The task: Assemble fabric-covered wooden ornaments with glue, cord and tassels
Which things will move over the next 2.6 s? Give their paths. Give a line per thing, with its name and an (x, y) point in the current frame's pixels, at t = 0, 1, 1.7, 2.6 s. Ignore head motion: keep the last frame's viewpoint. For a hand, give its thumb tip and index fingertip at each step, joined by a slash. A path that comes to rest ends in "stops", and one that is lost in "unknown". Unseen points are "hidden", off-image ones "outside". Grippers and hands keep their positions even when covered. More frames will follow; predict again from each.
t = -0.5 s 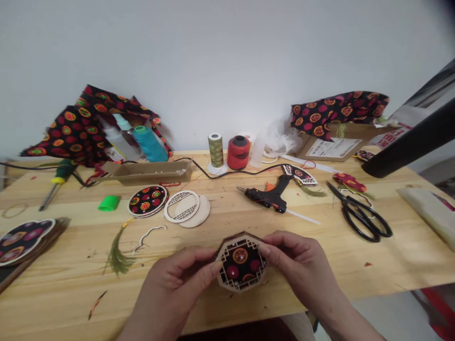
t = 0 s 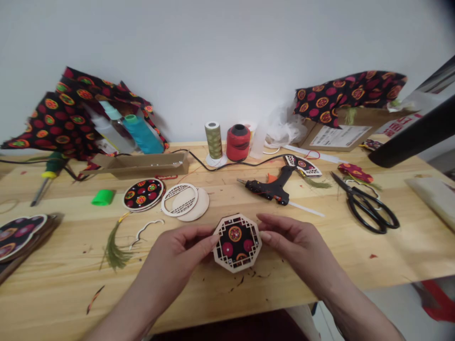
left hand: (225, 237)/(226, 229) (220, 243)/(209, 212) (226, 253)/(219, 209) (195, 229)/(189, 202)
right hand: (259, 232)/(253, 219) (257, 247)/(252, 213) (255, 242)/(245, 216) (286, 232)/(280, 221)

